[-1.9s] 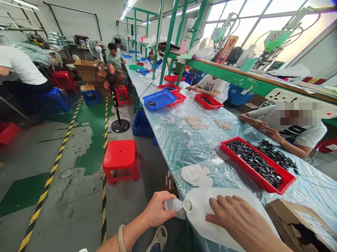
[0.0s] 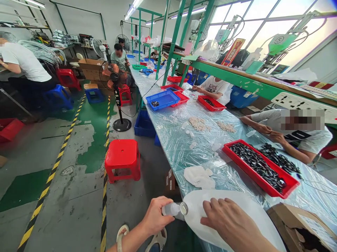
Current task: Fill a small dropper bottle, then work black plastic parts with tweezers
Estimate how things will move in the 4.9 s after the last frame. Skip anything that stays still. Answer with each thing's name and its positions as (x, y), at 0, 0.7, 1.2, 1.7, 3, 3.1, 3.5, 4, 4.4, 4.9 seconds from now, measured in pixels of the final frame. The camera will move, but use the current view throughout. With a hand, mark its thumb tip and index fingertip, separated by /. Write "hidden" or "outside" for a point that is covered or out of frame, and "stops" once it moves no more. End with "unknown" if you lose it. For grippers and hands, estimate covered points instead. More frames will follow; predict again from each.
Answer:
small translucent dropper bottle: (170, 209) (169, 210) (167, 211) (166, 212) (164, 213) stops
large white plastic jug: (225, 218) (224, 219) (223, 219) (222, 218) (220, 218) stops
left hand: (172, 218)/(177, 208) (171, 219)/(175, 206) (169, 219)/(174, 208) (167, 220)/(173, 208) (165, 221)/(170, 207) (165, 221)/(170, 208) (165, 221)/(169, 208) stops
right hand: (205, 213)/(209, 211) (201, 214)/(207, 213) (201, 215)/(205, 213) (199, 217)/(204, 214) (201, 209)/(199, 214) (201, 210)/(199, 214) (195, 212)/(197, 214) (197, 212)/(196, 214) (193, 211)/(195, 214) (192, 210)/(195, 215)

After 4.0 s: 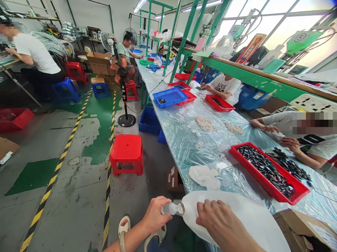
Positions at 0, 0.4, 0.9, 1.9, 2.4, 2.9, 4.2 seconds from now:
small translucent dropper bottle: (168, 209) (169, 209) (169, 210) (171, 210) (192, 214) (212, 220) (200, 213)
large white plastic jug: (226, 219) (226, 220) (226, 220) (228, 220) (246, 226) (284, 232) (286, 234)
left hand: (169, 216)/(174, 204) (169, 217)/(173, 205) (168, 217)/(173, 205) (171, 218)/(176, 206) (194, 226)/(199, 215) (220, 233)/(219, 217) (205, 225)/(200, 205)
right hand: (204, 210)/(203, 212) (200, 209)/(202, 212) (199, 208)/(202, 212) (203, 212)/(208, 215) (235, 227)/(246, 224) (323, 247)/(308, 232) outside

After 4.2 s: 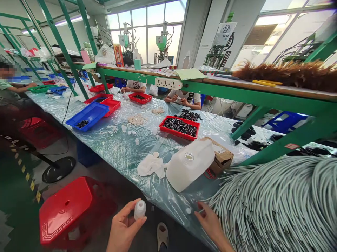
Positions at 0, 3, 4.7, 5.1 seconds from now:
small translucent dropper bottle: (140, 209) (141, 171) stops
white round jug cap: hidden (215, 175) hidden (190, 157)
left hand: (144, 217)/(141, 201) (144, 172)/(142, 167) stops
right hand: (194, 206)/(195, 203) (212, 175)/(214, 162) unknown

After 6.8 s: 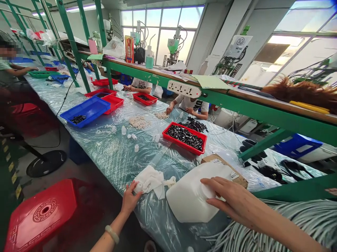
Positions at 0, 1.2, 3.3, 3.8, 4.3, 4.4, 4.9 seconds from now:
small translucent dropper bottle: (137, 188) (137, 189) outside hidden hidden hidden hidden
left hand: (141, 190)/(140, 183) (141, 187)/(138, 183) outside unknown

